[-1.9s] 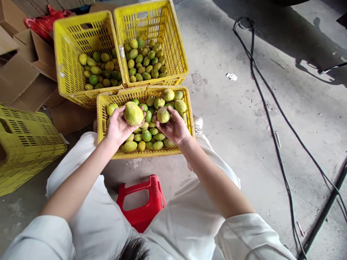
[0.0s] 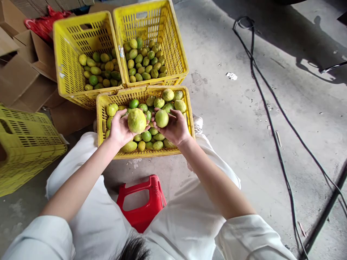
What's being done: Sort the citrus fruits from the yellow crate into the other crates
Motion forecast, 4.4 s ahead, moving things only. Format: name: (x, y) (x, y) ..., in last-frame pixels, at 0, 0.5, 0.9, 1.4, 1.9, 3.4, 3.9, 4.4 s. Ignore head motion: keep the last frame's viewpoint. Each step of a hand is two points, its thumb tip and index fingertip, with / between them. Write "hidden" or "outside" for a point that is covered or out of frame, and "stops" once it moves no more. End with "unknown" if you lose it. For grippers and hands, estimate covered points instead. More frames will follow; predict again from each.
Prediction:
large yellow lemon: (137, 121) (134, 124) (135, 121) (134, 122) (138, 124) (135, 118) (135, 116) (133, 127)
small yellow-green lemon: (162, 118) (164, 123) (160, 118) (161, 122) (164, 124) (163, 118) (159, 118) (159, 126)
left hand: (127, 107)/(138, 109) (139, 112)/(137, 112) (131, 108)/(138, 108) (130, 110)/(136, 110) (142, 115)/(142, 114) (137, 111)/(137, 107) (134, 109)/(131, 105) (138, 116)/(135, 117)
right hand: (166, 106)/(158, 109) (158, 113)/(162, 114) (160, 113)/(162, 109) (159, 110)/(159, 112) (155, 113)/(159, 116) (157, 115)/(160, 109) (160, 110)/(159, 107) (155, 117)/(156, 117)

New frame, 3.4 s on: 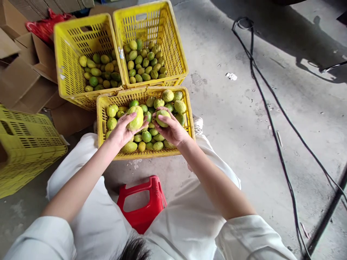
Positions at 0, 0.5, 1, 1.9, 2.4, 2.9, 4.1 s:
large yellow lemon: (135, 118) (135, 116) (133, 127) (130, 130) (98, 89) hidden hidden
small yellow-green lemon: (163, 118) (159, 119) (159, 127) hidden hidden hidden hidden
left hand: (136, 112)/(137, 108) (133, 109)/(131, 106) (137, 117)/(135, 118) (131, 120)/(129, 122) (77, 93)/(89, 90) (40, 87)/(67, 71) (132, 124)/(133, 120)
right hand: (156, 116)/(160, 109) (160, 111)/(159, 108) (155, 118)/(156, 118) (165, 100)/(171, 112) (167, 112)/(175, 118) (171, 113)/(176, 116) (194, 109)/(199, 109)

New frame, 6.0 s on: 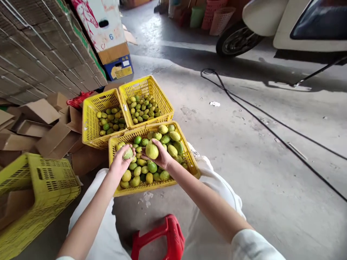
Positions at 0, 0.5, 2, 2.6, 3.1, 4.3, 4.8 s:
large ridged yellow lemon: (152, 151) (158, 148) (167, 148) (168, 146) (162, 148) (159, 150) (162, 149)
small rough green lemon: (128, 154) (139, 149) (138, 151) (136, 148) (140, 147) stops
left hand: (131, 145)/(127, 146) (140, 147)/(141, 143) (138, 144)/(141, 145) (134, 144)/(137, 137) (134, 143)/(139, 136) (133, 144)/(139, 139) (137, 143)/(141, 141)
right hand: (151, 140)/(147, 143) (162, 143)/(155, 141) (166, 141)/(159, 140) (169, 140)/(161, 135) (164, 142)/(157, 137) (164, 142)/(155, 141) (163, 141)/(156, 140)

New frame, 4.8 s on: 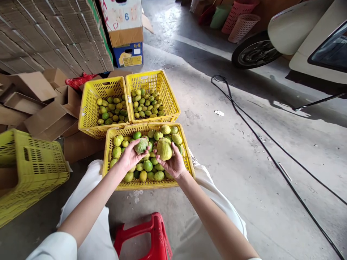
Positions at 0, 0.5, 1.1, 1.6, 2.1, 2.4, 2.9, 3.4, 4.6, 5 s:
left hand: (140, 140)/(144, 138) (142, 142)/(143, 140) (139, 140)/(142, 138) (133, 138)/(139, 133) (140, 142)/(141, 141) (140, 141)/(142, 138) (140, 142)/(145, 139) (142, 141)/(145, 142) (146, 145)/(144, 142) (142, 141)/(144, 135)

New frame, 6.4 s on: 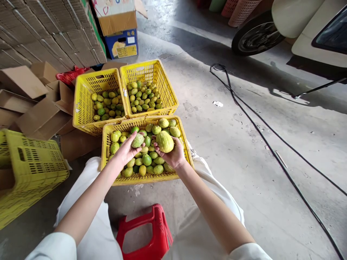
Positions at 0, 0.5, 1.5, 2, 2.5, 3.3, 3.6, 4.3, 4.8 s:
large ridged yellow lemon: (165, 142) (164, 141) (162, 148) (164, 145) (164, 147) (165, 143) (169, 139) (166, 143) (167, 144)
small rough green lemon: (137, 141) (135, 139) (126, 143) (126, 143) (126, 145) (126, 145) (125, 144) (124, 143) (122, 142)
left hand: (139, 131)/(141, 133) (135, 131)/(138, 133) (129, 134)/(129, 138) (129, 135)/(132, 136) (130, 138)/(130, 141) (127, 135)/(128, 138) (127, 135)/(130, 136) (126, 134)/(127, 137) (123, 134)/(125, 137)
right hand: (167, 136)/(158, 132) (164, 134)/(159, 133) (158, 138)/(160, 139) (164, 134)/(162, 135) (160, 136)/(162, 137) (163, 135)/(163, 136) (172, 132)/(169, 131) (169, 132)/(165, 133) (166, 133)/(165, 134)

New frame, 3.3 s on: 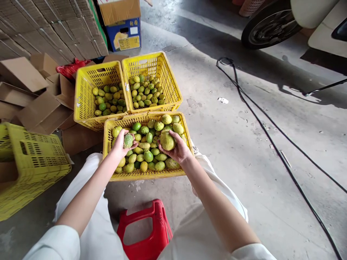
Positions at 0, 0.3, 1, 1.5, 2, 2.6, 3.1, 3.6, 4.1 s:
large ridged yellow lemon: (168, 140) (172, 136) (169, 139) (170, 140) (174, 136) (170, 142) (173, 137) (167, 133) (170, 137)
small rough green lemon: (128, 141) (127, 140) (126, 139) (123, 138) (123, 138) (121, 141) (124, 137) (119, 135) (122, 140)
left hand: (129, 131)/(130, 134) (129, 130)/(132, 132) (128, 130)/(129, 132) (125, 130)/(127, 133) (124, 131)/(126, 133) (123, 131)/(124, 136) (125, 130)/(125, 130) (118, 129)/(120, 128) (123, 131)/(122, 131)
right hand: (167, 132)/(166, 133) (176, 128)/(173, 127) (172, 129)/(168, 129) (169, 129)/(168, 130) (180, 128)/(172, 126) (164, 131)/(168, 133) (173, 128)/(173, 128) (174, 129)/(173, 124) (175, 127)/(168, 126)

